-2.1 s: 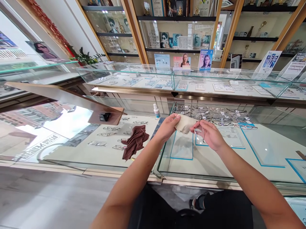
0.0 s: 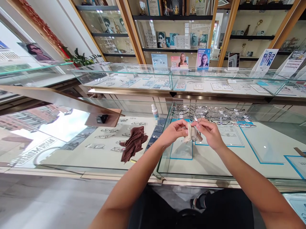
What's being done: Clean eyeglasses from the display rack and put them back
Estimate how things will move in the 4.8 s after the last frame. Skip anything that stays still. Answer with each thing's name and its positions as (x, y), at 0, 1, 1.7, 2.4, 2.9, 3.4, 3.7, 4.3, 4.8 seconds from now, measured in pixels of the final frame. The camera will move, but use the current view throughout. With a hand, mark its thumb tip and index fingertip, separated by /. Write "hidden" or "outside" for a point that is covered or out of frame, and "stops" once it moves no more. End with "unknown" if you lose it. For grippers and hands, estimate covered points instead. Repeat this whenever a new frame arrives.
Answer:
left hand: (191, 133)/(187, 129) (193, 127)/(189, 126) (192, 127)/(190, 123) (194, 128)/(191, 126) (194, 129)/(191, 132) (194, 128)/(190, 130) (196, 132)/(194, 129) (195, 131)/(194, 130) (198, 133)/(197, 132)
right hand: (196, 124)/(190, 126) (195, 124)/(187, 123) (194, 123)/(191, 124) (195, 124)/(195, 126) (195, 124)/(195, 126) (197, 122)/(197, 123) stops

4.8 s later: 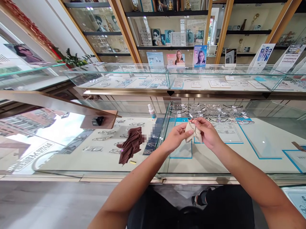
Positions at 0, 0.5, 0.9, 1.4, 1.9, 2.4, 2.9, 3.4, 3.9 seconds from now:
beige cleaning cloth: (192, 132) (190, 133) (198, 105) (196, 102) (205, 101) (200, 105) (197, 105) (196, 96) (183, 89)
thin metal-framed eyeglasses: (194, 126) (192, 123) (198, 86) (198, 82) (201, 83) (199, 82) (198, 82) (207, 77) (190, 86)
left hand: (196, 132)/(195, 130) (196, 125)/(192, 122) (195, 78)/(194, 92) (200, 85)/(195, 94) (202, 88)/(199, 98) (196, 84)/(193, 98) (196, 81)/(188, 99) (185, 77)/(185, 96) (176, 71)/(182, 88)
right hand: (194, 121)/(195, 123) (192, 119)/(192, 123) (203, 74)/(197, 80) (212, 70)/(206, 89) (200, 79)/(200, 83) (198, 80)/(199, 84) (195, 79)/(195, 86) (208, 73)/(207, 79) (189, 92)/(192, 97)

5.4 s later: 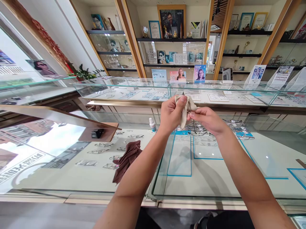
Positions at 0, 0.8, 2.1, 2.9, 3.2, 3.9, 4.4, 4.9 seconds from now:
beige cleaning cloth: (185, 108) (185, 110) (186, 108) (181, 114) (180, 115) (169, 117) stops
thin metal-framed eyeglasses: (188, 108) (188, 108) (194, 104) (197, 112) (199, 114) (198, 97) (193, 95) (192, 95)
left hand: (187, 95)/(185, 109) (182, 92)/(180, 109) (181, 93)/(187, 99) (205, 124)/(196, 98) (203, 124)/(198, 105) (189, 105)/(177, 89) (186, 101)/(173, 87) (186, 100)/(173, 86)
right hand: (187, 115)/(187, 119) (190, 113)/(189, 120) (193, 111)/(191, 114) (205, 113)/(210, 122) (204, 114)/(211, 125) (231, 93)/(231, 96) (215, 103)/(217, 89) (213, 103)/(215, 90)

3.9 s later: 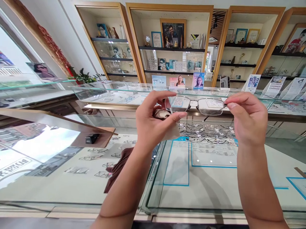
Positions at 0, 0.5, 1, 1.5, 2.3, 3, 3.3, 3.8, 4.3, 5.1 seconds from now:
beige cleaning cloth: (167, 124) (167, 124) (167, 124) (166, 124) (166, 122) (166, 122) (166, 122) (168, 122) (170, 121) (176, 122)
thin metal-framed eyeglasses: (196, 105) (192, 103) (190, 102) (189, 102) (191, 103) (190, 103) (189, 102) (190, 102) (188, 100) (189, 99)
left hand: (188, 112)/(176, 97) (184, 109)/(173, 95) (185, 108)/(172, 94) (183, 107)/(172, 95) (185, 109)/(174, 96) (184, 108)/(174, 96) (183, 108)/(173, 95) (184, 106)/(172, 92) (185, 105)/(163, 87) (184, 103)/(166, 88)
right hand: (228, 101)/(228, 104) (213, 110)/(215, 97) (211, 110)/(213, 98) (212, 107)/(213, 98) (219, 100)/(218, 106) (217, 105)/(216, 101) (209, 108)/(207, 99) (205, 108)/(207, 97) (203, 107)/(207, 96) (205, 107)/(210, 93)

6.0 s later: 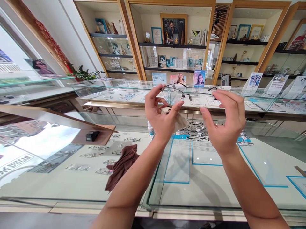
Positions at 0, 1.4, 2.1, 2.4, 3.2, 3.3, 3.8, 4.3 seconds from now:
beige cleaning cloth: (177, 120) (177, 122) (176, 121) (174, 120) (176, 121) (176, 121) (180, 124) (181, 126)
left hand: (182, 101)/(161, 85) (185, 103)/(165, 88) (181, 101)/(160, 84) (184, 104)/(159, 87) (184, 104)/(160, 86) (184, 105)/(161, 86) (186, 104)/(165, 86) (187, 105)/(165, 89)
right hand: (203, 107)/(207, 92) (208, 105)/(217, 88) (212, 110)/(214, 91) (222, 101)/(218, 90) (221, 96)/(211, 96) (221, 95)/(210, 96) (220, 95)/(210, 98) (217, 95)/(209, 100)

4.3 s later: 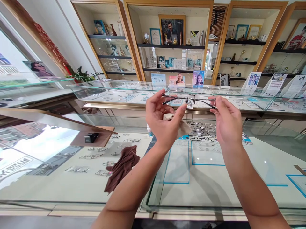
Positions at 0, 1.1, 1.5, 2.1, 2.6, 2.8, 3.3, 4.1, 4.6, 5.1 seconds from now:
beige cleaning cloth: (181, 126) (181, 128) (181, 128) (179, 127) (180, 132) (175, 136) (176, 138) (150, 139) stops
thin metal-framed eyeglasses: (190, 101) (190, 101) (189, 100) (189, 100) (200, 103) (195, 103) (189, 104) (181, 129) (177, 137) (177, 138)
left hand: (186, 105)/(164, 89) (183, 103)/(167, 90) (183, 104)/(166, 87) (183, 103)/(165, 87) (186, 100)/(182, 97) (192, 103)/(193, 111) (194, 110)/(192, 118) (152, 126)/(148, 126) (149, 125)/(147, 126) (153, 128)/(151, 126)
right hand: (216, 95)/(208, 99) (216, 95)/(207, 98) (216, 96)/(207, 98) (216, 97)/(210, 99) (200, 106)/(196, 96) (196, 113)/(194, 96) (190, 114)/(190, 107) (180, 127)/(180, 130) (176, 137)/(176, 140) (173, 138)/(175, 136)

